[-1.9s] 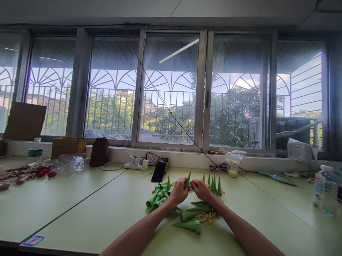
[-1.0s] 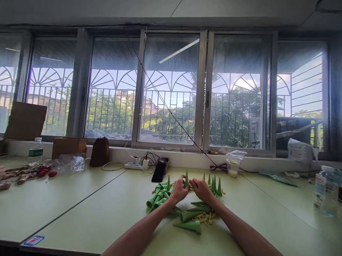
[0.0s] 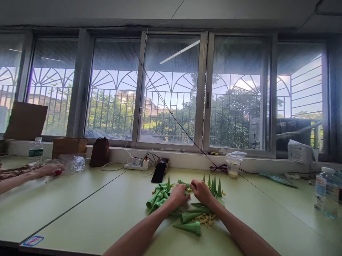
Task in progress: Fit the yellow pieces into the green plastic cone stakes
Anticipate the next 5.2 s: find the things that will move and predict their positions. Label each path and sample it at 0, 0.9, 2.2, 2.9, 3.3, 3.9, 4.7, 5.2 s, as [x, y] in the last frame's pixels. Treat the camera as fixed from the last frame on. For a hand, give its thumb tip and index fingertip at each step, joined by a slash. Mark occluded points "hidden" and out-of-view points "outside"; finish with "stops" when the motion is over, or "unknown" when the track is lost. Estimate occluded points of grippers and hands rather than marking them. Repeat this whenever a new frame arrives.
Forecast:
left hand: [188, 195]/[187, 191] [187, 189]/[188, 190] [186, 189]/[188, 188] [185, 189]/[188, 187] [187, 193]/[188, 192] [181, 182]/[184, 180] [182, 193]/[185, 192] [180, 194]/[184, 196]
right hand: [192, 184]/[192, 189] [190, 190]/[190, 196] unknown

